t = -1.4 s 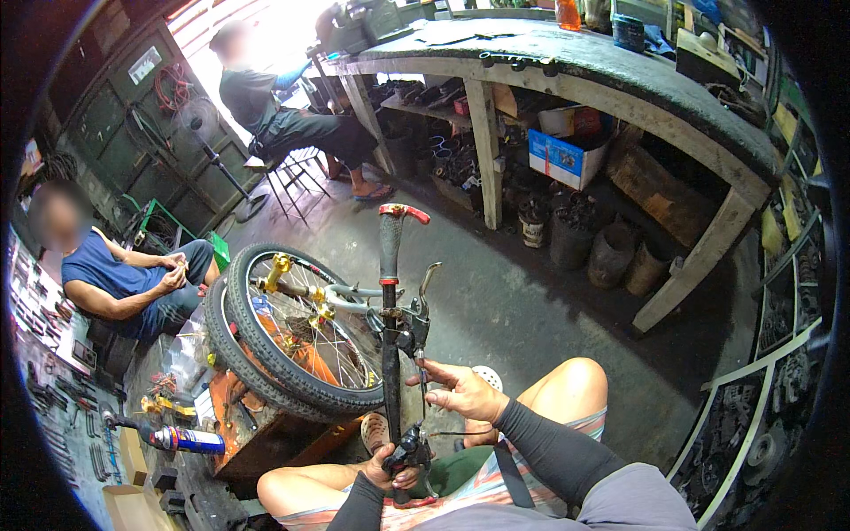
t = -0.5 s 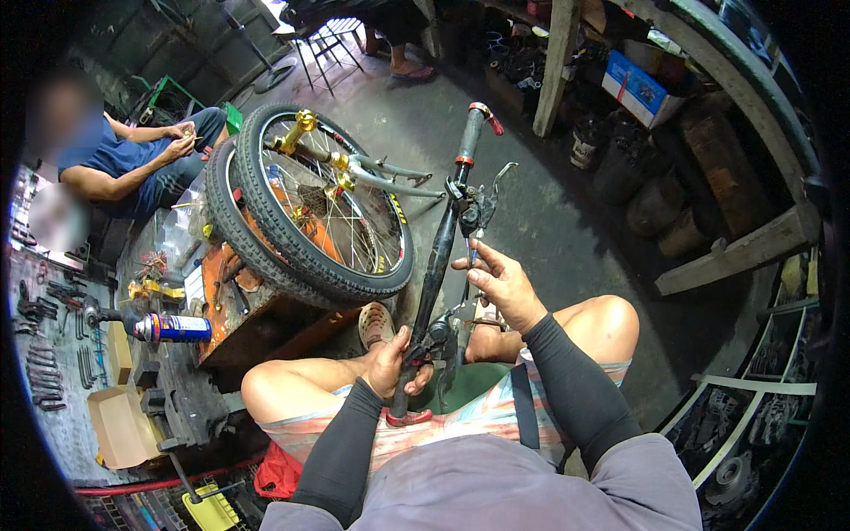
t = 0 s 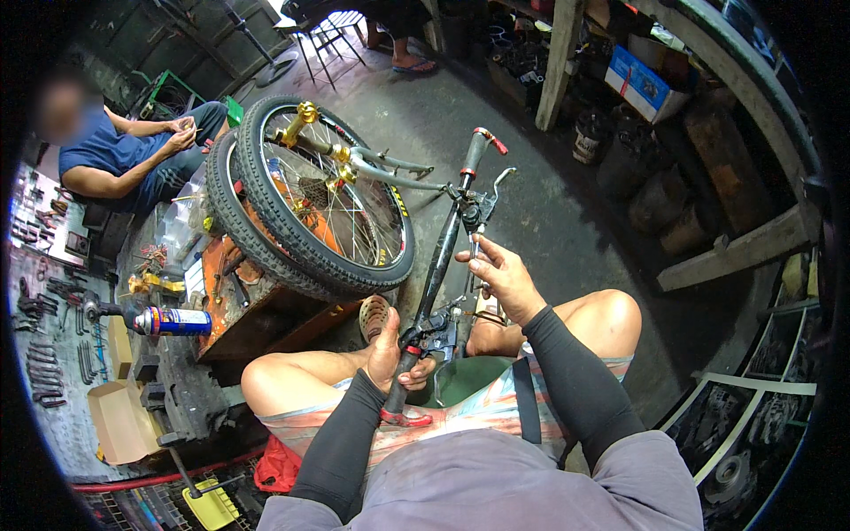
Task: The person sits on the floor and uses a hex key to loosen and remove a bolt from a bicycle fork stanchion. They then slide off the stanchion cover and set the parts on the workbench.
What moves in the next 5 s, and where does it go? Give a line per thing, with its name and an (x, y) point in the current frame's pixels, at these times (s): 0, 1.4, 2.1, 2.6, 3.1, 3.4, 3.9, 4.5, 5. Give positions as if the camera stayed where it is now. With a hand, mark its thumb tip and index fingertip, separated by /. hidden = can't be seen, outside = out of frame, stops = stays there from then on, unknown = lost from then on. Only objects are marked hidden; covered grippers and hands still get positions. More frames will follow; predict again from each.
black bicycle handlebar with red-ringed grips, levers and cables: (440, 268) (436, 258) (436, 236) (430, 198) (428, 160) (406, 106) outside outside outside
small silver T-handle wrench: (474, 255) (454, 295) (437, 327) hidden hidden hidden hidden hidden hidden
left hand: (387, 306)/(448, 339) (443, 350)/(437, 349) (433, 338)/(427, 339) (450, 300)/(447, 308) (451, 250)/(446, 244) (463, 220)/(449, 213) outside/(699, 0) (707, 46)/(701, 56) (628, 11)/(617, 16)
right hand: (469, 261)/(471, 236) (444, 297)/(462, 281) (427, 338)/(434, 310) (430, 371)/(448, 331) (435, 300)/(438, 295) (456, 254)/(462, 252) unknown

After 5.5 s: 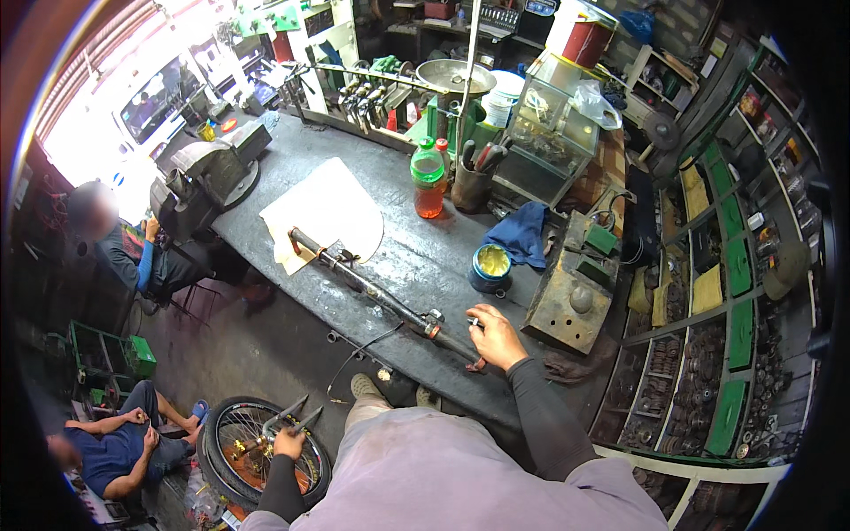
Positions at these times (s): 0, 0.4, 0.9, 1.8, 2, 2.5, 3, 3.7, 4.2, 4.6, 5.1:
left hand: (306, 434)/(295, 431) (314, 477)/(313, 481) (273, 463)/(272, 457) (272, 438)/(277, 440) (203, 408)/(208, 413) (216, 429)/(225, 434) (177, 416)/(184, 422) (176, 399)/(186, 408) (163, 368)/(161, 365) (135, 330)/(139, 331) (122, 325)/(127, 324)
right hand: (473, 327)/(470, 314) (458, 326)/(455, 317) (291, 346)/(285, 338) (159, 309)/(157, 310) (136, 302)/(135, 303) (124, 326)/(123, 328) (102, 334)/(103, 338) (87, 366)/(88, 371) (83, 430)/(85, 434) (108, 452)/(112, 456) (139, 479)/(142, 481)

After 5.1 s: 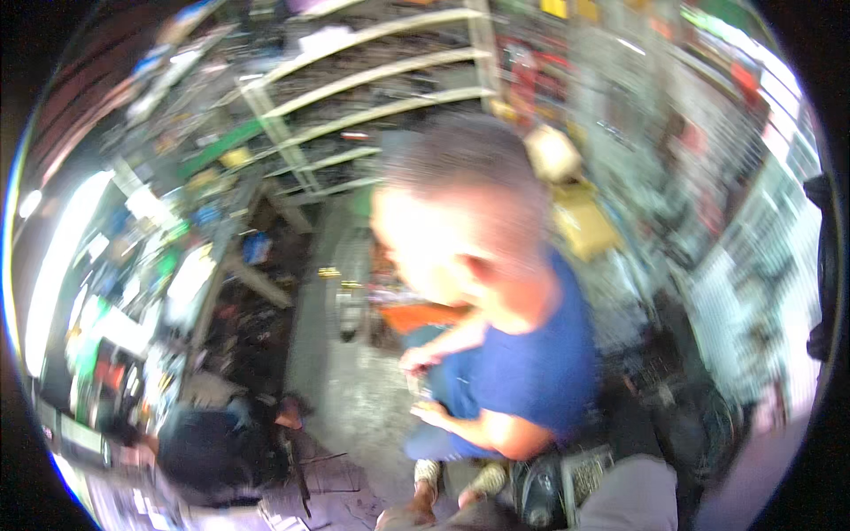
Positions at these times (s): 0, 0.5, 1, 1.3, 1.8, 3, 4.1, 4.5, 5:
metal socket wrench: hidden hidden hidden hidden (311, 398) hidden (245, 216) (235, 202) (239, 219)
left hand: (359, 527)/(358, 524) outside (327, 484)/(324, 478) (304, 457)/(304, 452) (266, 429)/(268, 421) (222, 283)/(221, 283) (245, 217)/(241, 218) (236, 214)/(230, 212) (238, 220)/(231, 224)
right hand: (592, 367)/(596, 366) (620, 368)/(629, 363) (658, 443)/(661, 450) (508, 512)/(514, 517) (311, 400)/(320, 399) (359, 359)/(372, 358) (247, 215)/(246, 214) (235, 203)/(233, 202) (240, 218)/(238, 221)

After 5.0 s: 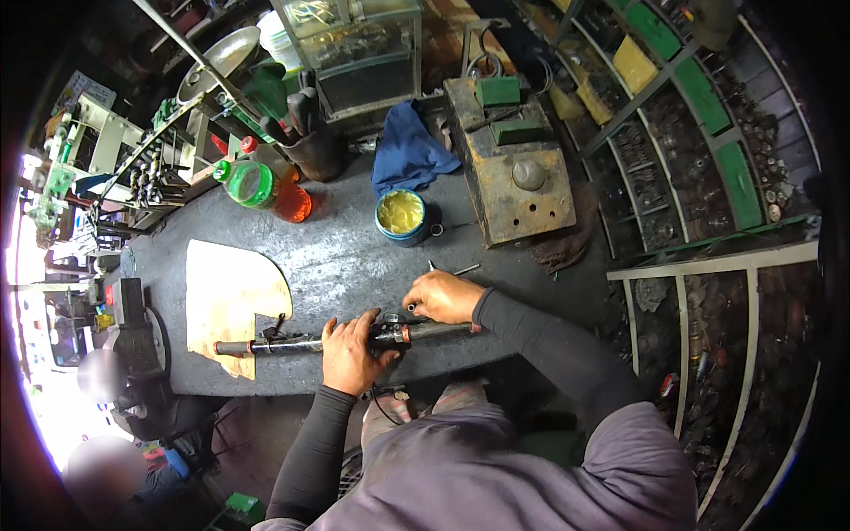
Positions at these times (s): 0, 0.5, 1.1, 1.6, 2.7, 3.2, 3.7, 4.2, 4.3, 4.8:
black bicycle handlebar with red-ringed grips, levers and cables: (343, 341) (338, 375) (339, 389) (345, 361) (352, 362) (354, 357) (351, 360) (349, 356) (347, 355) (337, 356)
small silver T-handle wrench: (452, 271) (452, 271) (452, 271) (452, 271) (452, 271) (452, 271) (452, 271) (448, 276) (442, 279) (441, 307)
metal socket wrench: (414, 308) (399, 331) (399, 374) (410, 346) (416, 348) (416, 344) (409, 348) hidden hidden hidden
left hand: (393, 346)/(376, 315) (356, 378)/(363, 352) (370, 389)/(375, 370) (382, 372)/(387, 345) (390, 375)/(392, 349) (417, 371)/(398, 333) (414, 374)/(392, 340) (414, 368)/(389, 323) (415, 369)/(389, 320) (419, 352)/(401, 319)
right hand: (417, 312)/(408, 305) (407, 340)/(397, 329) (406, 369)/(402, 368) (416, 347)/(404, 344) (425, 349)/(409, 349) (423, 346)/(409, 343) (416, 348)/(402, 344) (448, 277)/(439, 266) (445, 280)/(433, 270) (443, 311)/(435, 298)

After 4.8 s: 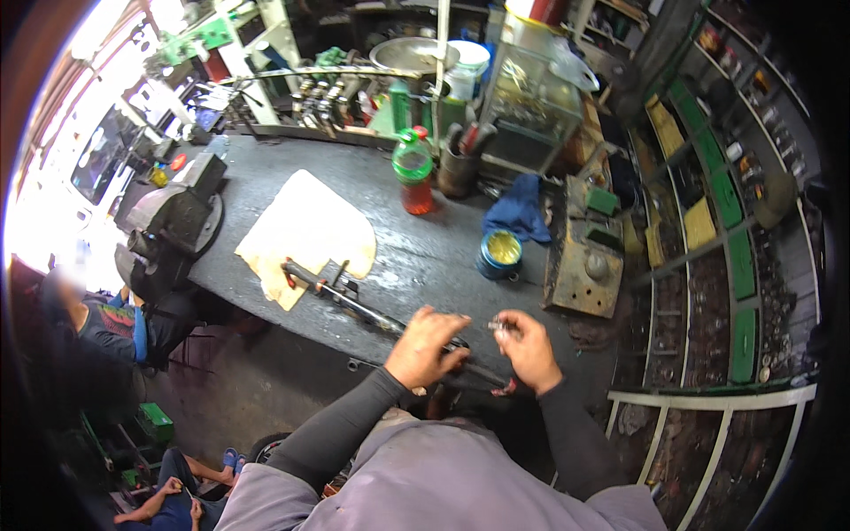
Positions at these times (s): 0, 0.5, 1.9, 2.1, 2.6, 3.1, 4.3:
small silver T-handle wrench: (499, 327) (493, 328) (502, 323) (472, 380) (477, 405) (507, 315) hidden
left hand: (463, 354)/(468, 320) (432, 373)/(433, 348) (421, 397)/(419, 384) (452, 396)/(450, 383) (470, 413)/(469, 404) (416, 387)/(400, 366) (263, 470)/(256, 464)
right hand: (497, 332)/(494, 321) (489, 333)/(492, 323) (497, 330)/(494, 318) (475, 382)/(468, 369) (479, 408)/(469, 395) (509, 320)/(504, 309) (276, 397)/(262, 387)

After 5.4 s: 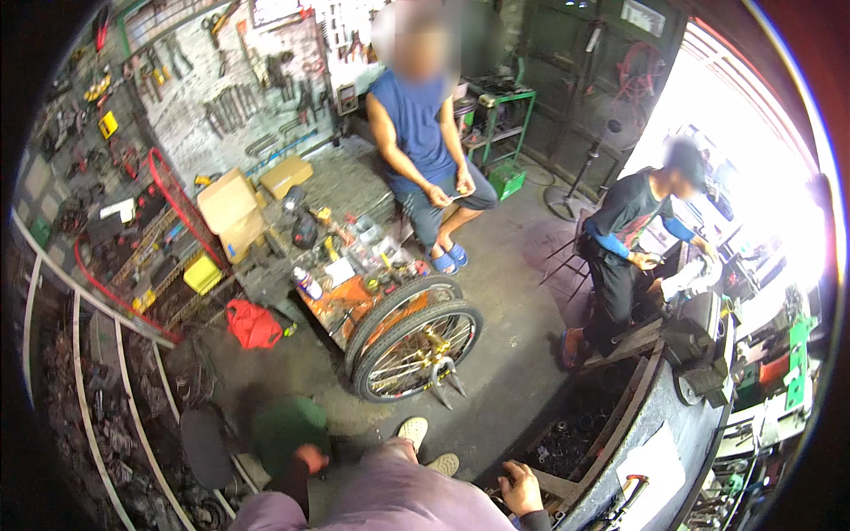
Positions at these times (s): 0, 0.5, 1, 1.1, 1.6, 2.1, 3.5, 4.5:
left hand: (329, 461)/(317, 456) (320, 435)/(313, 424) (328, 366)/(332, 365) (338, 351)/(339, 352) (355, 331)/(359, 324) (327, 305)/(328, 298) (593, 323)/(596, 314) (684, 309)/(683, 310)
right hand: (501, 478)/(506, 464) (491, 451)/(494, 435) (472, 511)/(479, 507) (457, 525)/(465, 521) outside outside (594, 411)/(590, 417) (497, 417)/(478, 423)

